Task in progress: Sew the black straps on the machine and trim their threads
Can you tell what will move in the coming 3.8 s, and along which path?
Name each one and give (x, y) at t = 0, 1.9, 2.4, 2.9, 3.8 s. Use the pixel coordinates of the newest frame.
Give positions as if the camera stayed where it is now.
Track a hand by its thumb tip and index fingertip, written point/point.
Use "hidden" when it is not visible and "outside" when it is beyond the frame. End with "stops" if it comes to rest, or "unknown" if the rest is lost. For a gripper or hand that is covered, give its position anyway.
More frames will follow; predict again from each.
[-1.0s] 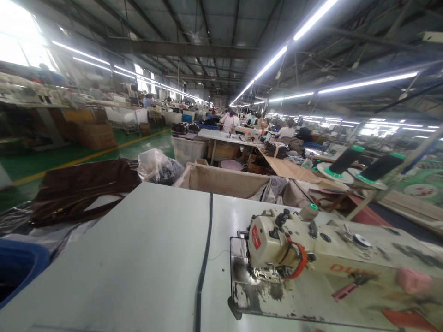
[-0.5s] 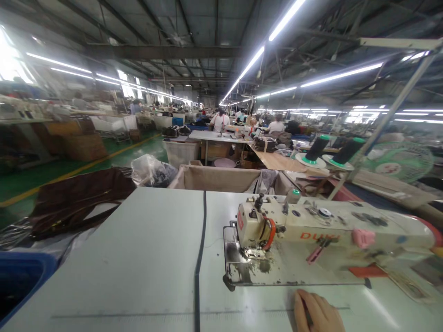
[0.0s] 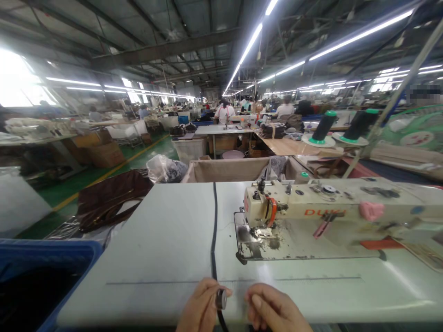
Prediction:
metal bobbin case: hidden hidden hidden (206, 259) (248, 295)
bobbin wound with black thread: (329, 190) (329, 190) (324, 187) (331, 175) (247, 285)
right hand: (251, 290)/(244, 298) (323, 189)/(325, 190) (324, 187)/(321, 190) (331, 178)/(318, 177) (258, 284)/(253, 304)

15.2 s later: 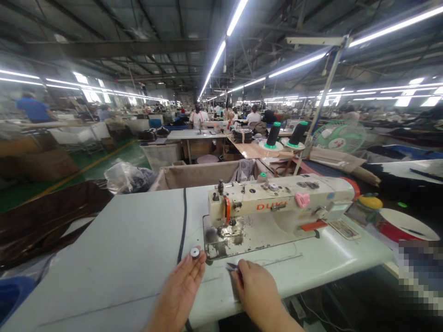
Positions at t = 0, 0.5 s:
pink thread snips: (234, 267) (245, 270)
metal bobbin case: (195, 254) (192, 274)
bobbin wound with black thread: (195, 252) (192, 273)
left hand: (193, 258)/(196, 250) (191, 274)/(195, 265)
right hand: (238, 270)/(238, 273) (238, 268)/(246, 284)

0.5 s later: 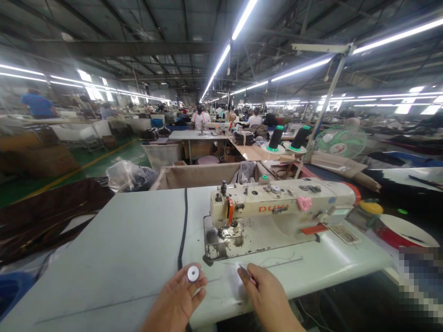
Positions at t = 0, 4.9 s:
right hand: (239, 269)/(247, 286) (250, 264)/(249, 264)

